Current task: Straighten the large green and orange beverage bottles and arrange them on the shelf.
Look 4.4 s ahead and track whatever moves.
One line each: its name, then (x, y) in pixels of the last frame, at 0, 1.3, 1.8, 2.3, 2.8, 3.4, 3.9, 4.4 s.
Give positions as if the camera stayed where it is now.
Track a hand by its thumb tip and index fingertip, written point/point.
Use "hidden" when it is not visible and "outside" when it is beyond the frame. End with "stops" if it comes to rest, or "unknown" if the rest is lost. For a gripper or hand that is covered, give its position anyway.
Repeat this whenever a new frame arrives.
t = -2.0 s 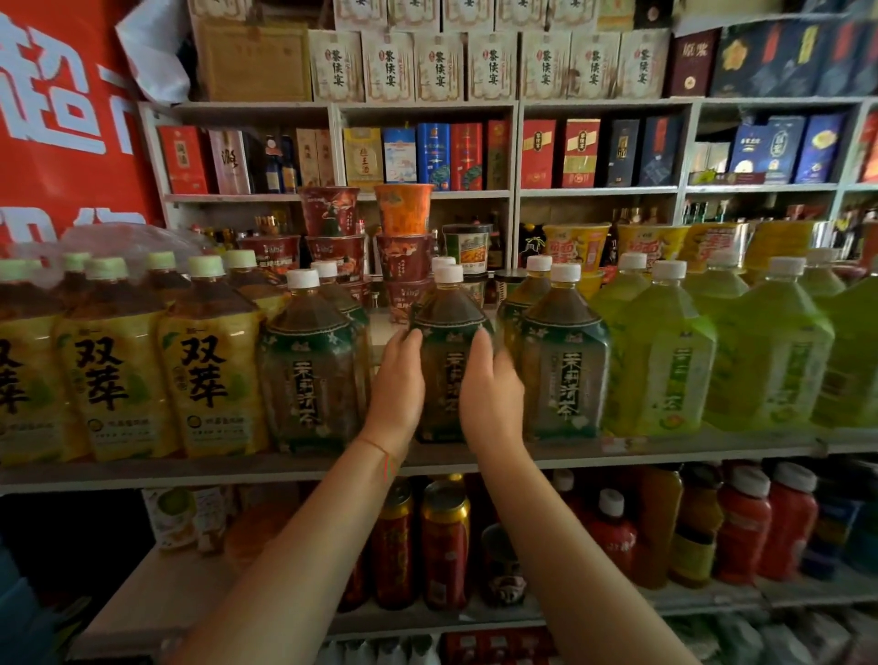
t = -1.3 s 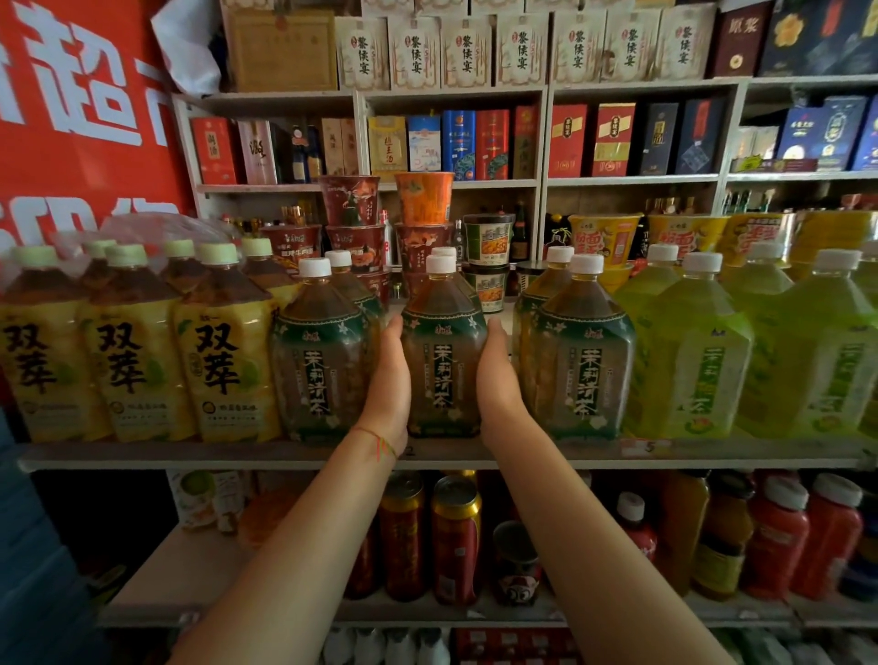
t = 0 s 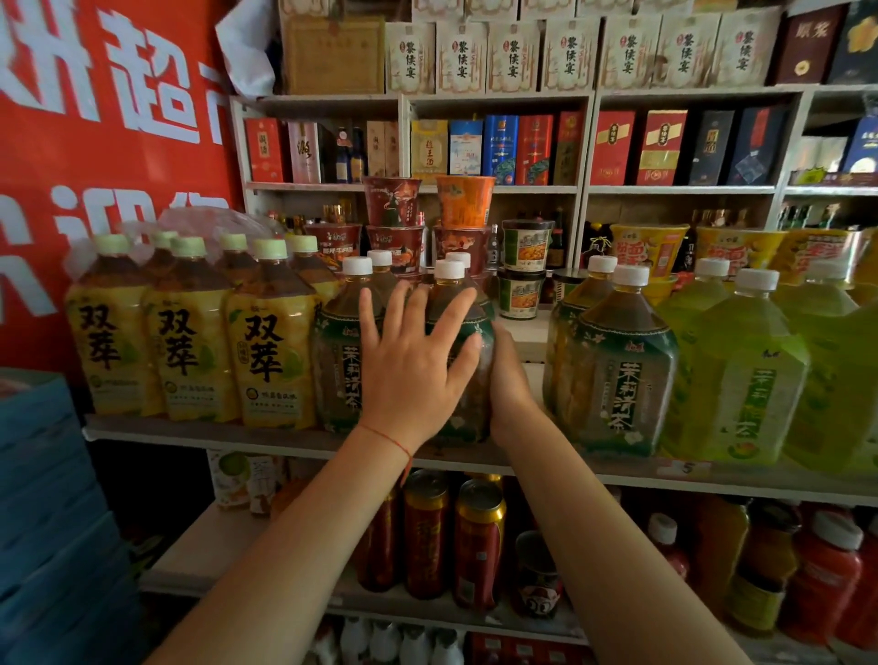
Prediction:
pair of dark green jasmine tea bottles: (615, 372) (597, 370) (546, 366) (542, 363) (535, 368) stops
pair of yellow-green tea bottles: (735, 377) (735, 377) (735, 377) (735, 377) (735, 377) (716, 379) (651, 373) (611, 372)
left hand: (470, 335)/(459, 295) (593, 319)/(573, 318) (596, 334)/(581, 274) (575, 338)/(576, 308) (729, 333)/(719, 295) (734, 313)/(697, 310) (688, 323)/(676, 263) (777, 318)/(768, 296)
right hand: (492, 319)/(450, 335) (646, 321)/(590, 351) (592, 319)/(544, 330) (603, 303)/(575, 294) (778, 286)/(784, 258) (752, 324)/(697, 330) (677, 318)/(624, 326) (801, 279)/(800, 236)

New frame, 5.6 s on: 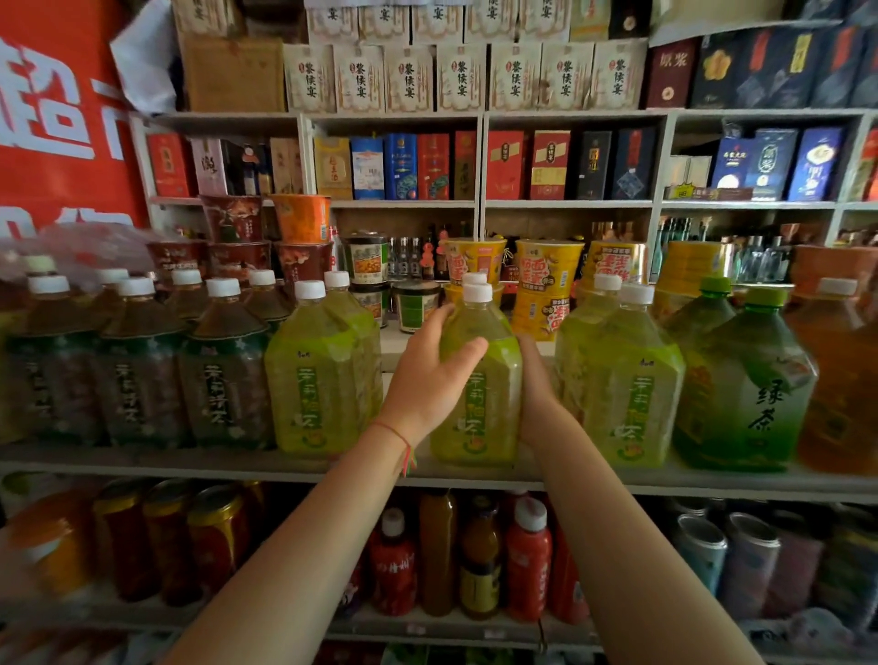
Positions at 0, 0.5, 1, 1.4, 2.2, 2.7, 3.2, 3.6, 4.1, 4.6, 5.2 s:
pair of yellow-green tea bottles: (477, 380) (407, 377) (389, 378) stops
pair of yellow-green tea bottles: (627, 384) (627, 384) (627, 384) (618, 385) (551, 383) (489, 380) (480, 380) stops
pair of green-capped green tea bottles: (744, 387) (744, 387) (744, 387) (744, 387) (744, 387) (744, 387) (744, 387) (734, 383) (707, 384) (594, 380) (601, 379)
left hand: (487, 335)/(474, 307) (416, 365)/(419, 317) (492, 347)/(494, 320) (635, 338)/(603, 310) (539, 332)/(546, 322) (517, 363)/(499, 322) (608, 348)/(600, 342) (784, 352)/(745, 316) (744, 340)/(720, 324) (618, 346)/(599, 299) (640, 334)/(638, 336)
right hand: (505, 325)/(474, 340) (449, 330)/(407, 340) (504, 289)/(501, 257) (669, 311)/(627, 320) (594, 333)/(547, 342) (524, 331)/(485, 339) (668, 300)/(654, 268) (782, 321)/(741, 332) (741, 334)/(696, 351) (619, 335)/(581, 347) (653, 336)/(645, 310)

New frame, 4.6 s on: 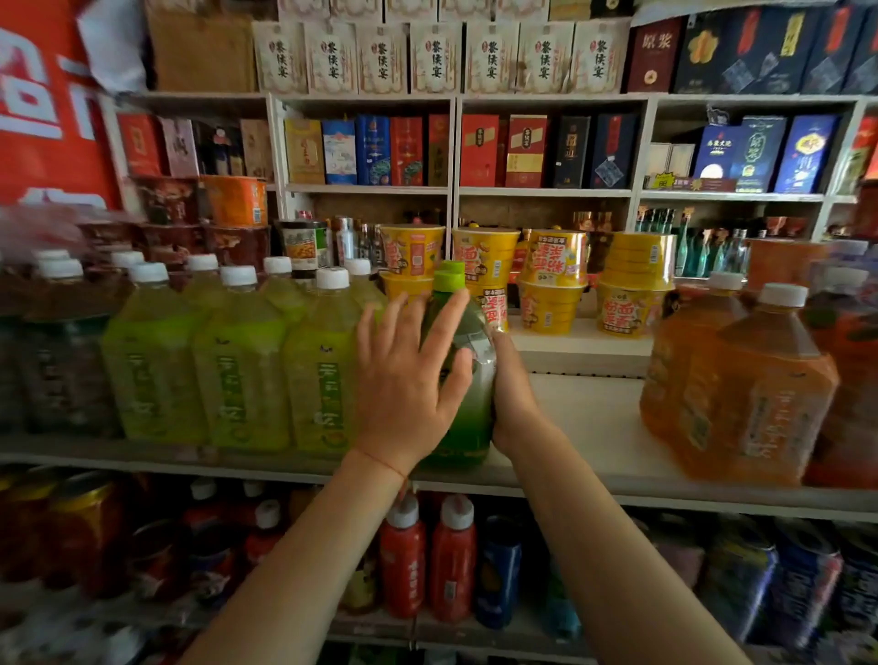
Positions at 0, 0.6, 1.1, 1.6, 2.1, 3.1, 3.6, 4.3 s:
pair of orange tea bottles: (755, 392) (755, 392) (741, 397) (712, 393) (602, 386) (530, 382) stops
pair of red passion fruit tea bottles: (848, 391) (848, 391) (848, 391) (848, 391) (848, 391) (848, 391) (836, 392) (723, 387)
left hand: (459, 341)/(449, 290) (472, 328)/(477, 330) (808, 345)/(755, 310) (756, 343)/(738, 320) (630, 342)/(615, 277) (818, 370)/(802, 326) outside/(860, 321) (790, 342)/(715, 304)
right hand: (488, 329)/(446, 341) (515, 331)/(517, 303) (815, 326)/(768, 325) (763, 336)/(702, 355) (636, 330)/(580, 347) outside outside/(821, 365) (787, 348)/(719, 361)

